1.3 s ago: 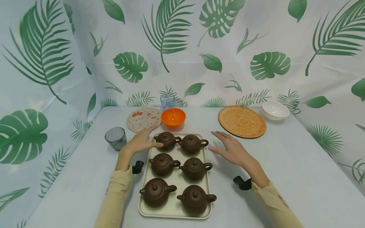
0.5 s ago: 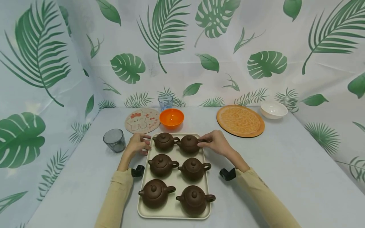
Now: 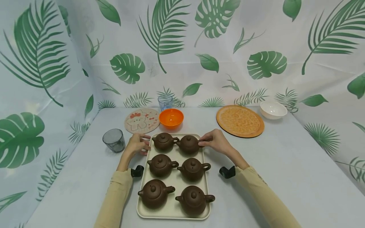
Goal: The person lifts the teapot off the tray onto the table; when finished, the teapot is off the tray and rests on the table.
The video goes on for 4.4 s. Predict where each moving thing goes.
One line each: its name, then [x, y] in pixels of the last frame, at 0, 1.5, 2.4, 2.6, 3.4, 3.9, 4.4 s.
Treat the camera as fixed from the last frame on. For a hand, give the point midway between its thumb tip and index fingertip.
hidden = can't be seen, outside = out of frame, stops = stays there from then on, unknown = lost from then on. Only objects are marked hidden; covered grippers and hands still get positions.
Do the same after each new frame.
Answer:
small brown clay teapot: [189, 144] [253, 141] [257, 144] stops
right hand: [204, 143] [272, 140] [275, 142] [274, 142] [208, 133] [183, 137] [180, 141]

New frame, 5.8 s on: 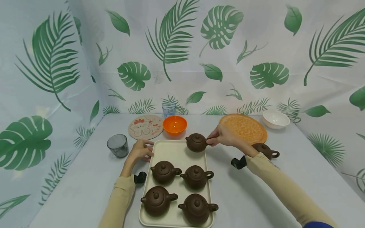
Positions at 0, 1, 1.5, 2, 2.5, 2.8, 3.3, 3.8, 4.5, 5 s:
small brown clay teapot: [196, 142] [217, 147] stops
medium brown clay teapot: [195, 177] [195, 177] [195, 177] [195, 177] [195, 177] [195, 177] [195, 177] [196, 177] [234, 172] [264, 170]
right hand: [212, 141] [233, 145] [233, 145] [225, 140] [213, 162] [210, 172] [211, 175] [212, 175] [251, 168] [282, 170]

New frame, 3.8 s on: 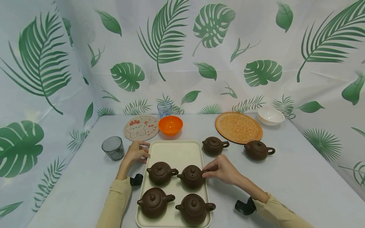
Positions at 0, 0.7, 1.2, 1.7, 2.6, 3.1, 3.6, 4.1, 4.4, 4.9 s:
medium brown clay teapot: [192, 177] [230, 170] [260, 168] [263, 172] stops
right hand: [208, 174] [247, 166] [277, 167] [281, 170] [279, 161] [232, 156] [191, 167] [179, 172] stops

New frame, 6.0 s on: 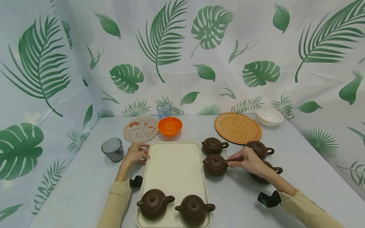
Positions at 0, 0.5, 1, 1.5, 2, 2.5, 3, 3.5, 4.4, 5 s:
large brown clay teapot: [193, 210] [193, 210] [193, 210] [193, 210] [193, 210] [193, 210] [193, 210] [194, 210] [258, 191] [267, 195]
right hand: [232, 162] [234, 163] [234, 164] [233, 158] [224, 173] [214, 199] [212, 206] [212, 206] [277, 188] [287, 192]

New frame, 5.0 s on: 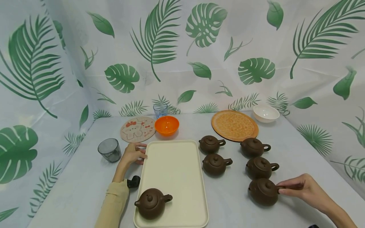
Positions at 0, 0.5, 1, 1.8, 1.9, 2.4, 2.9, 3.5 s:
large brown clay teapot: [151, 203] [151, 203] [151, 203] [151, 203] [151, 203] [151, 204] [156, 201] [207, 188]
right hand: [283, 188] [282, 186] [249, 170] [173, 198] [171, 198] [169, 199] [174, 195] [225, 184]

